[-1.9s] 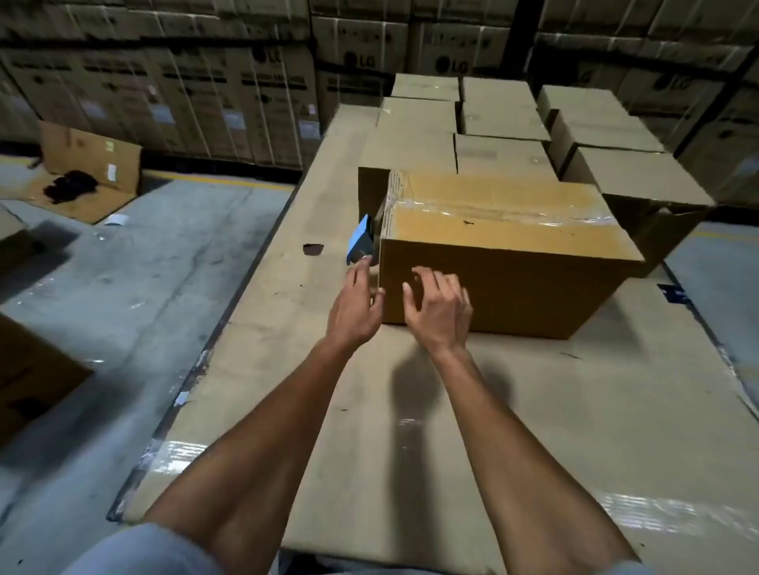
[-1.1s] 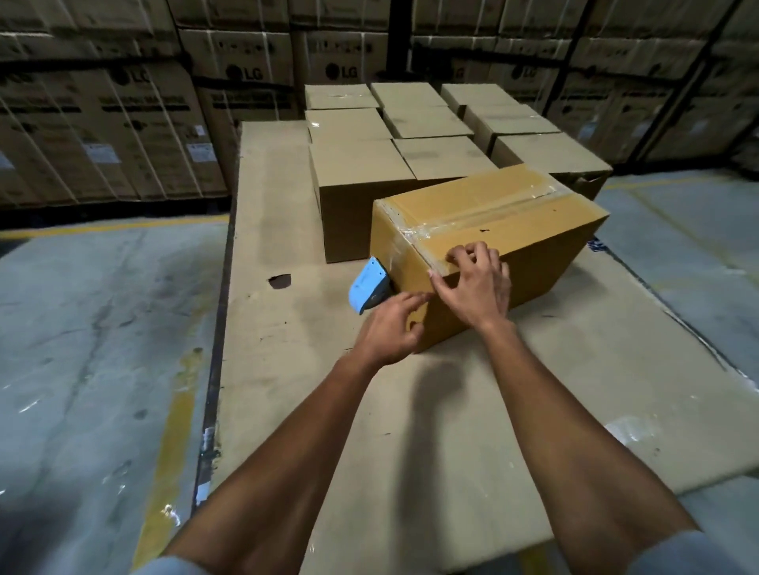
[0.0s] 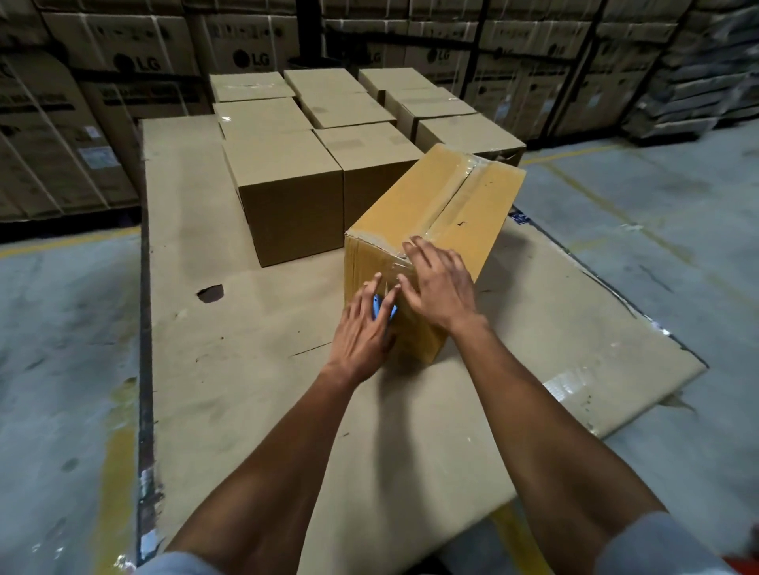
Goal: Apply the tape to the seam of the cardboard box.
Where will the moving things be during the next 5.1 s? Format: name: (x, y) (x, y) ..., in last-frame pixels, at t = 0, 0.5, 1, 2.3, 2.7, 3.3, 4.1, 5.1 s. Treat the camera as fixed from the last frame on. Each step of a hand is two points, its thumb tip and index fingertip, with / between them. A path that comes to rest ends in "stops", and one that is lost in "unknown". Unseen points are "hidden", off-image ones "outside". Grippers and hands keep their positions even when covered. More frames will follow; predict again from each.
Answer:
blue tape dispenser with tape roll: (383, 313) (379, 321) (382, 307) (382, 303) (381, 301) (376, 309) (375, 319) (347, 318)
left hand: (395, 337)/(392, 283) (367, 349)/(387, 300) (385, 342)/(389, 300) (392, 348)/(392, 296) (381, 338)/(389, 295) (379, 334)/(391, 295) (386, 336)/(394, 298) (362, 340)/(358, 297)
right hand: (404, 275)/(408, 244) (402, 266)/(404, 239) (398, 274)/(403, 239) (407, 297)/(403, 238) (405, 297)/(404, 238) (404, 294)/(403, 237) (400, 300)/(403, 239) (370, 318)/(349, 260)

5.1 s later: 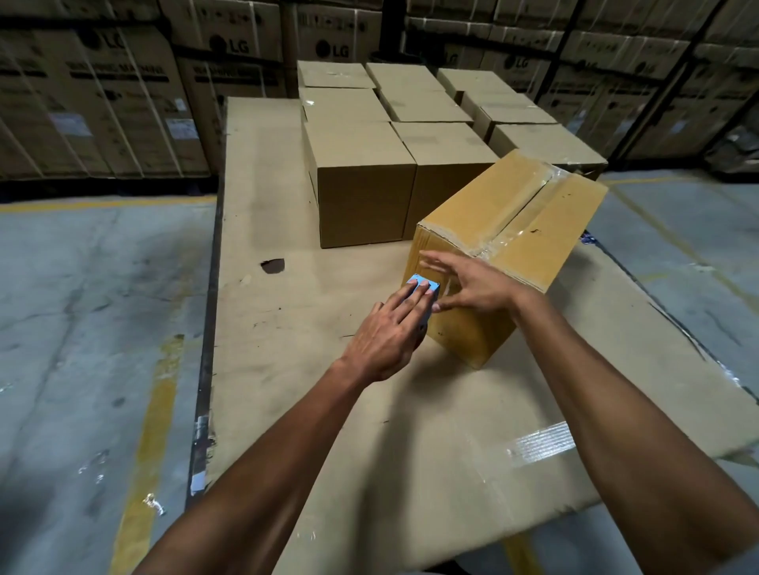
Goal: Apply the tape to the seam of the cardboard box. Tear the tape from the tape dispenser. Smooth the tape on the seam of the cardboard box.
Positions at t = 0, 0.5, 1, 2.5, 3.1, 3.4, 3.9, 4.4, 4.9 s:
blue tape dispenser with tape roll: (417, 306) (411, 310) (382, 324) (323, 322) (313, 319) stops
left hand: (423, 331)/(425, 288) (400, 319)/(413, 281) (402, 354)/(390, 303) (313, 341)/(319, 301) (431, 266)/(427, 235) (462, 267)/(463, 238) (479, 267)/(467, 253) (477, 276)/(464, 248) (479, 272)/(464, 246)
right hand: (434, 310)/(421, 251) (422, 294)/(406, 269) (388, 297)/(400, 311) (360, 314)/(352, 331) (447, 251)/(450, 234) (489, 269)/(512, 254) (503, 271)/(523, 268) (483, 281)/(523, 268) (489, 273)/(520, 267)

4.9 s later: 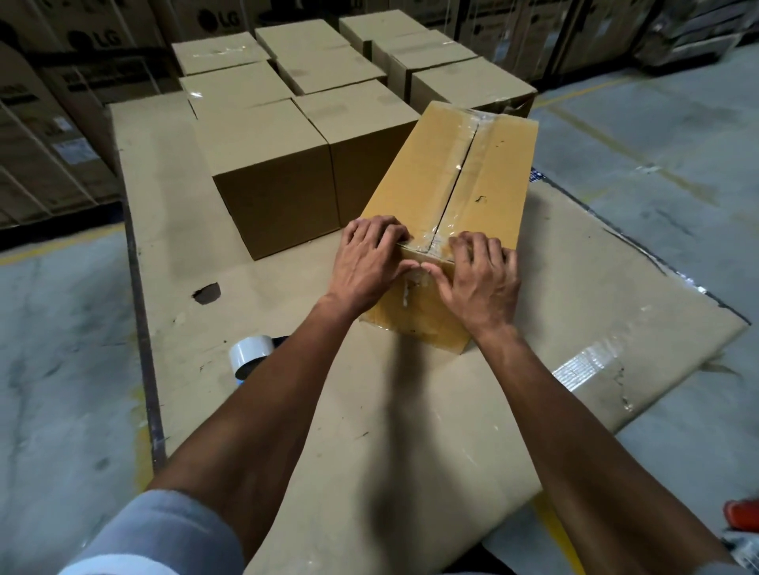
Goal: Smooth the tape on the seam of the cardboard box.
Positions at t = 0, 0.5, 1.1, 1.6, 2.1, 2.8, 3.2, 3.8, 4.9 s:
left hand: (419, 259)/(398, 232) (418, 257)/(417, 220) (415, 266)/(421, 230) (418, 270)/(418, 232) (416, 272)/(418, 232) (416, 267)/(417, 229) (429, 268)/(427, 231) (423, 269)/(424, 237) (414, 267)/(422, 240)
right hand: (430, 259)/(463, 242) (431, 259)/(462, 243) (430, 266)/(445, 236) (428, 275)/(445, 236) (429, 274)/(446, 238) (434, 266)/(451, 233) (434, 264)/(443, 235) (435, 268)/(441, 240) (435, 277)/(439, 246)

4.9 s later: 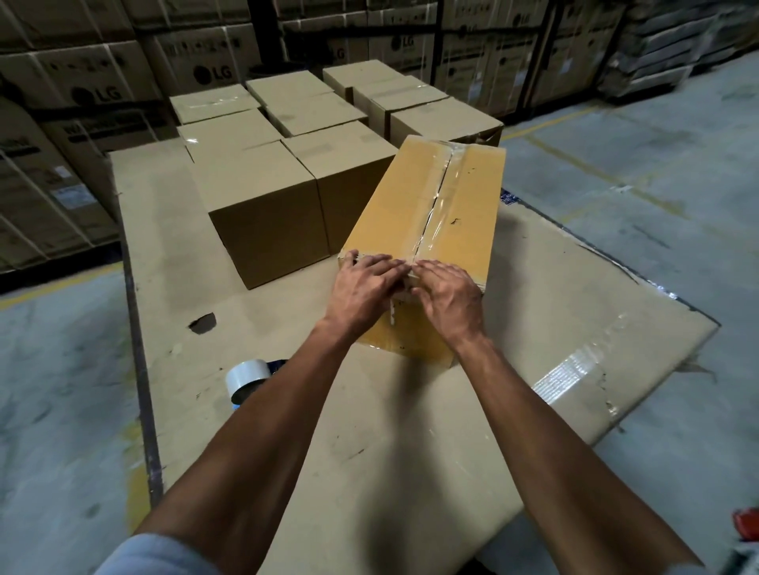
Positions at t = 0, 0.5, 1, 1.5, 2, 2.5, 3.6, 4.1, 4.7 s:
yellow-brown cardboard box: (421, 247) (421, 247) (423, 247) (423, 246) (422, 246) (411, 244) (399, 243) (382, 236) (381, 226)
left hand: (397, 286)/(403, 260) (394, 288)/(399, 259) (397, 299)/(396, 260) (395, 286)/(399, 259) (389, 284)/(400, 256) (342, 270)/(350, 242) (394, 285)/(373, 250) (357, 261)/(344, 228) (335, 278)/(333, 235)
right hand: (418, 293)/(419, 265) (416, 283)/(419, 258) (412, 283)/(419, 258) (410, 286)/(420, 258) (414, 288)/(420, 258) (378, 282)/(373, 255) (423, 264)/(424, 223) (418, 256)/(408, 206) (405, 260)/(391, 215)

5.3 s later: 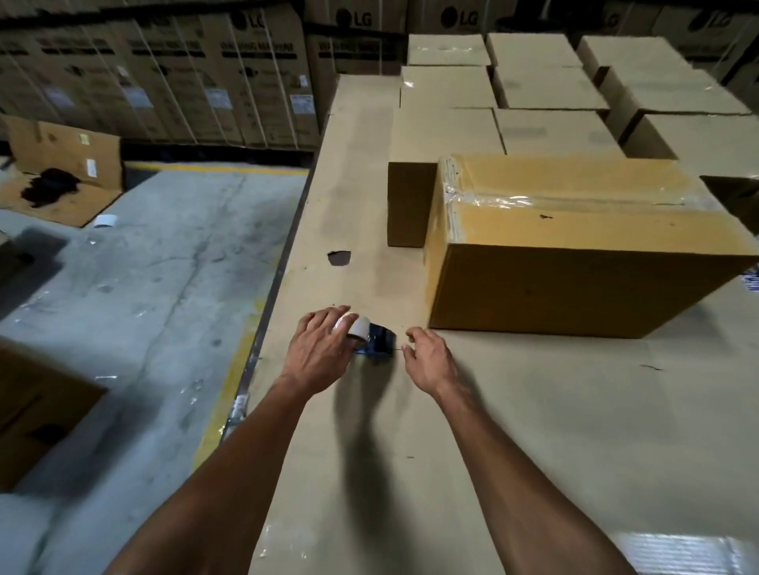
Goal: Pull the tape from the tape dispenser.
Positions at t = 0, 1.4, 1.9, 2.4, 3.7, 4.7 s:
blue tape dispenser with tape roll: (365, 337) (376, 343) (374, 341) (377, 340) (368, 329) (365, 282)
left hand: (350, 341)/(351, 319) (367, 332)/(363, 316) (358, 321)/(359, 305) (368, 327)/(368, 305) (361, 340)/(362, 290) (352, 278)/(356, 249)
right hand: (405, 345)/(407, 334) (392, 347)/(390, 347) (393, 351)/(393, 349) (395, 342)/(392, 342) (391, 328)/(399, 323) (403, 265)/(397, 257)

